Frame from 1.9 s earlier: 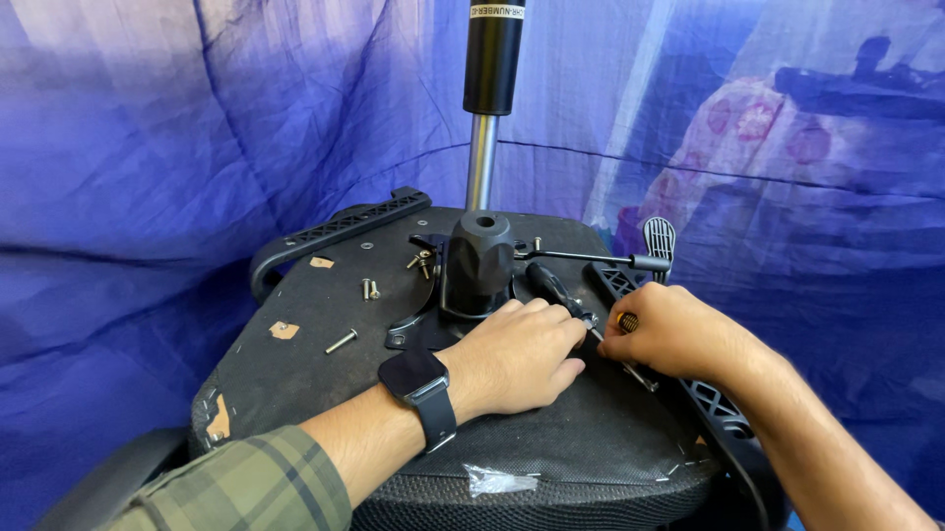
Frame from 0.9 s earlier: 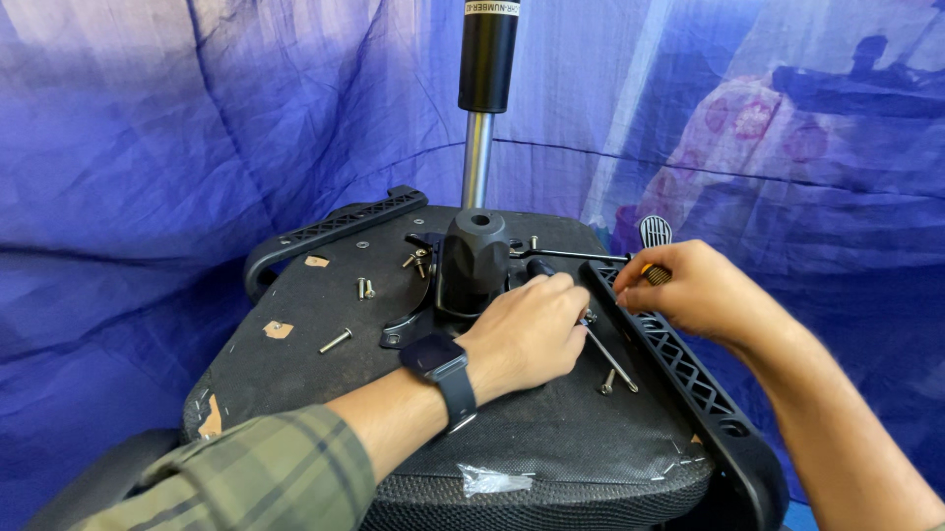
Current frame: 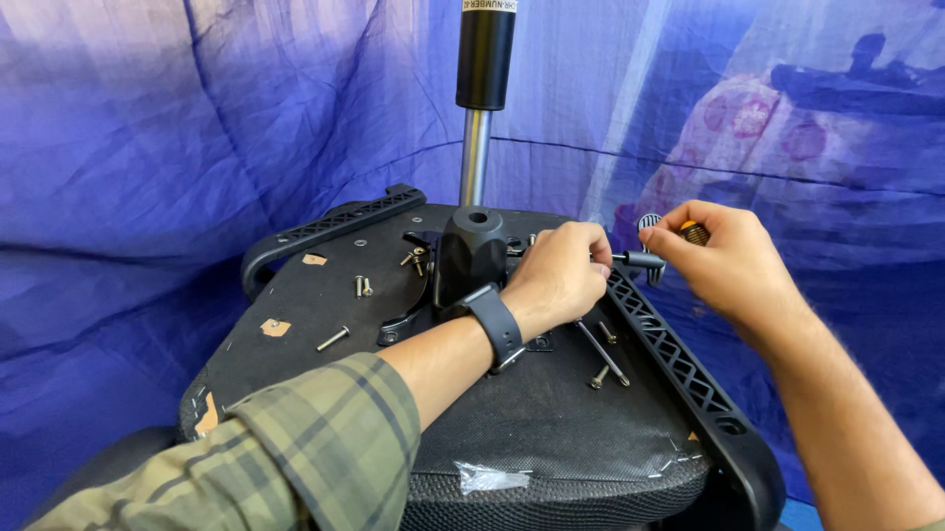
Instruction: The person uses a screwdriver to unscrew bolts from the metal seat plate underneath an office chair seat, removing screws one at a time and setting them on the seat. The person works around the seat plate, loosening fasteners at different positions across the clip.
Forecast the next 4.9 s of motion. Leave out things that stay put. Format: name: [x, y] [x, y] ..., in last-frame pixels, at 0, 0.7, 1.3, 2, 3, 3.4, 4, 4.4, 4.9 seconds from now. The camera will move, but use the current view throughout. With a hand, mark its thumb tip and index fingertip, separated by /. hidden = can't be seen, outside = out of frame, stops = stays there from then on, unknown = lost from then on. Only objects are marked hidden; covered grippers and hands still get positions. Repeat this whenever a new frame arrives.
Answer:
orange and black screwdriver: [694, 235] [640, 270] [632, 307] [711, 311] [814, 401] [805, 401] [794, 393] [794, 405] [800, 404]
long silver bolt: [607, 333] [607, 333] [608, 336] [645, 319] [733, 406] [724, 403] [715, 394] [718, 413] [726, 412]
black plastic lattice armrest: [691, 378] [691, 378] [691, 378] [691, 378] [694, 396] [690, 397] [685, 397] stops
left hand: [599, 270]/[598, 274] [583, 281]/[581, 279] [546, 320]/[546, 315] [624, 351]/[630, 320] [709, 501]/[703, 401] [702, 480]/[704, 394] [683, 489]/[689, 394] [680, 466]/[696, 396] [642, 509]/[697, 379]
right hand: [645, 233]/[657, 246] [592, 292]/[602, 292] [619, 333]/[613, 326] [666, 324]/[670, 332] [759, 392]/[749, 388] [752, 390]/[741, 385] [737, 384]/[728, 378] [742, 401]/[729, 396] [751, 396]/[743, 394]

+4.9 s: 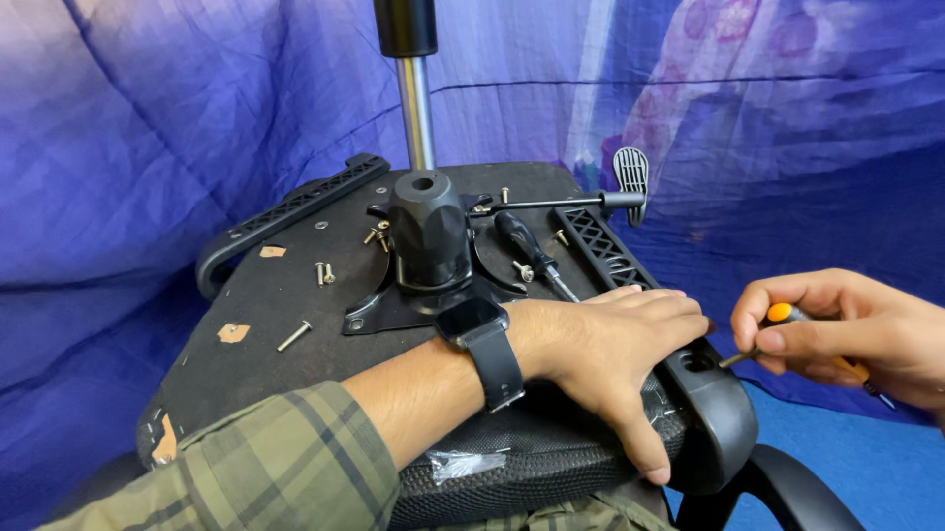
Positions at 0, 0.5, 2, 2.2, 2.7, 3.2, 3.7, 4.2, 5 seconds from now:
orange and black screwdriver: [820, 341] [819, 342] [802, 349] [801, 347] [784, 321] [773, 326] [789, 285] [759, 285] [742, 287]
long silver bolt: [737, 358] [733, 350] [717, 360] [718, 363] [715, 359] [713, 360] stops
left hand: [646, 477]/[700, 329] [679, 447]/[700, 315] [687, 443]/[697, 340] [687, 447]/[699, 342] [699, 424]/[707, 344] [693, 371]/[709, 341] [702, 379]/[700, 357] stops
right hand: [764, 339]/[755, 337] [768, 337]/[757, 331] [722, 340]/[744, 339] [721, 344]/[741, 343] [722, 341]/[741, 344] [706, 338]/[740, 350] [787, 284]/[779, 246] [756, 300]/[744, 251] [727, 297]/[721, 251]

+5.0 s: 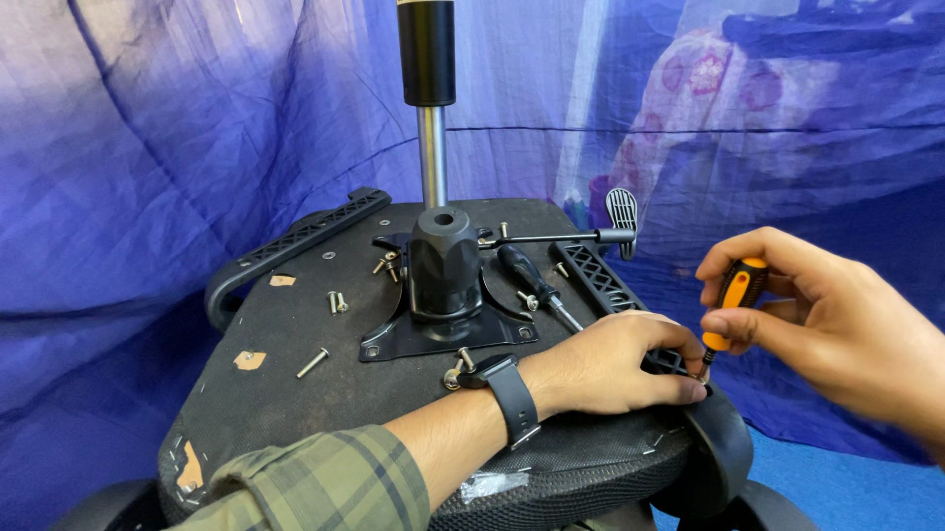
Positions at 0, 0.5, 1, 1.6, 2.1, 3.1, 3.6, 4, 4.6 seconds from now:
orange and black screwdriver: [731, 308] [729, 311] [726, 311] [721, 310] [713, 311] [724, 312] [710, 310] [709, 315] [716, 310]
right hand: [718, 318]/[710, 276] [721, 316]/[705, 279] [695, 314]/[717, 290] [705, 290]/[708, 280] [703, 305]/[700, 280] [754, 248]/[701, 276] [725, 268]/[682, 267] [734, 268]/[686, 290] [747, 256]/[694, 290]

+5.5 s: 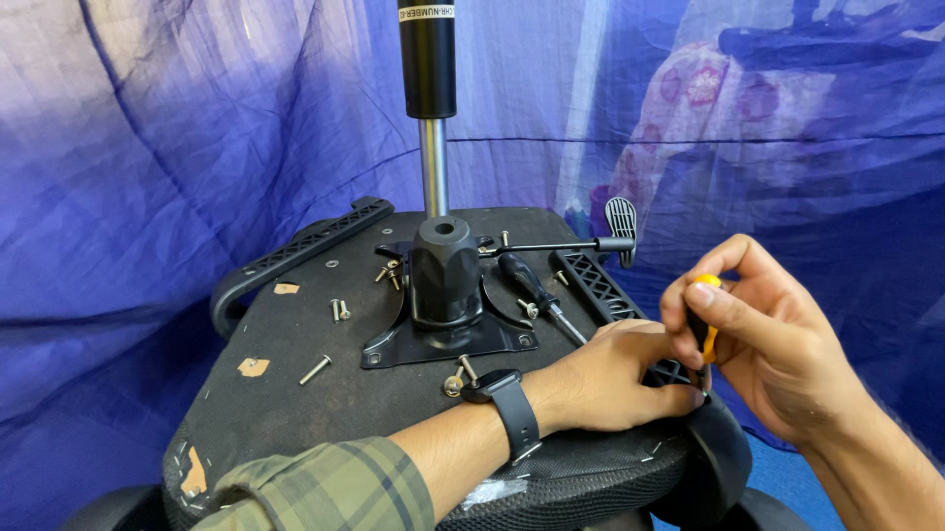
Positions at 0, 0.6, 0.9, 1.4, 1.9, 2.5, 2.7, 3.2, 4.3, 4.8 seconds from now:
orange and black screwdriver: [703, 322] [703, 325] [715, 315] [718, 320] [709, 323] [730, 324] stops
right hand: [703, 287]/[700, 280] [705, 292]/[705, 281] [746, 261]/[706, 274] [764, 274]/[708, 277] [725, 286]/[695, 269] [770, 268]/[719, 282] [758, 272]/[719, 295] [768, 277]/[723, 287] [758, 270]/[716, 296] [772, 274]/[721, 305]

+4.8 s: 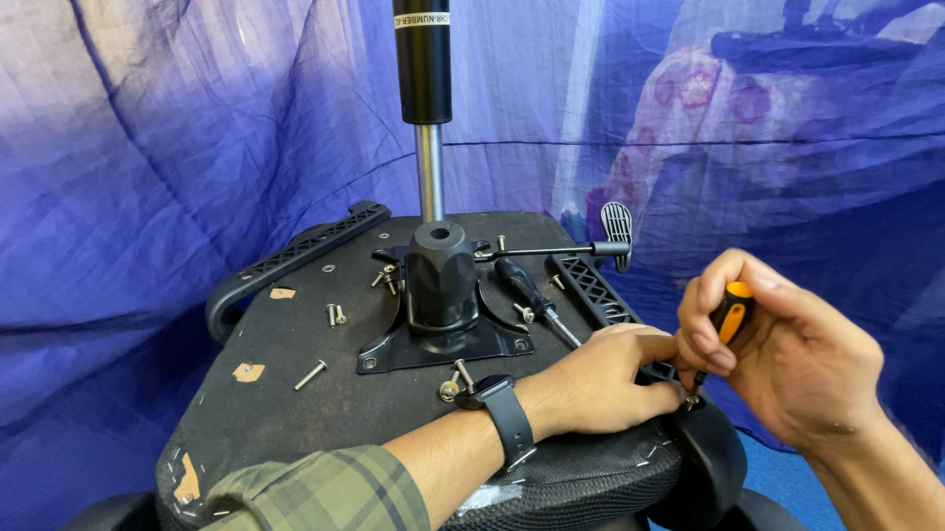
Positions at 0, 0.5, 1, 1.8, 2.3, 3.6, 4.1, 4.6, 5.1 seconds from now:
orange and black screwdriver: [723, 327] [722, 330] [722, 328] [722, 339] [713, 331] [707, 338] [711, 343] stops
right hand: [769, 274]/[719, 305] [764, 274]/[721, 290] [752, 272]/[714, 280] [741, 284]/[729, 301] [751, 281]/[708, 305] [703, 307]/[705, 295] [709, 322]/[709, 305] [718, 315]/[712, 301] [721, 312]/[718, 302]

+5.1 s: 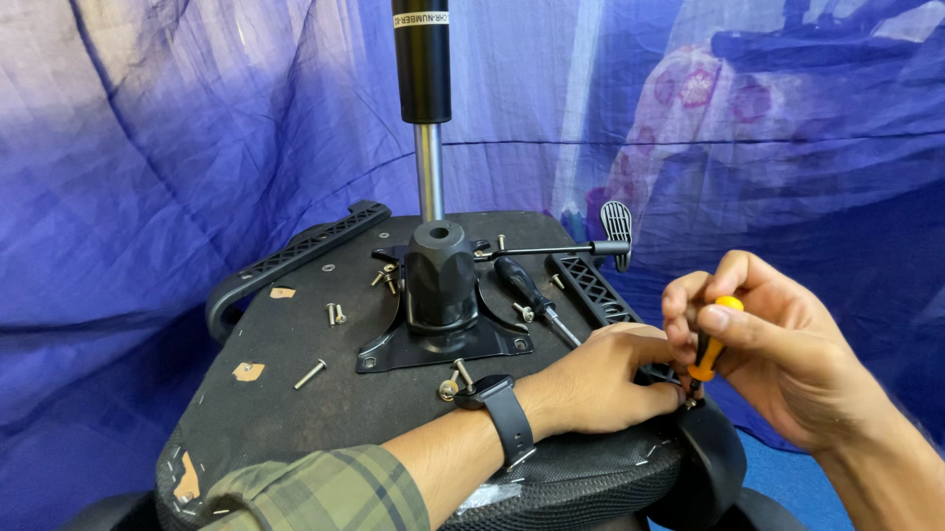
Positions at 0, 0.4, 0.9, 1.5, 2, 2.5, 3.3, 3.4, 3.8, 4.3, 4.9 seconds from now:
right hand: [719, 312]/[716, 302] [741, 288]/[707, 298] [749, 284]/[716, 294] [714, 300]/[715, 298] [711, 297]/[713, 308] [738, 284]/[711, 300] [708, 294]/[711, 285] [716, 285]/[715, 292] [719, 295]/[711, 302] [716, 299]/[715, 301] [711, 301]/[708, 308]

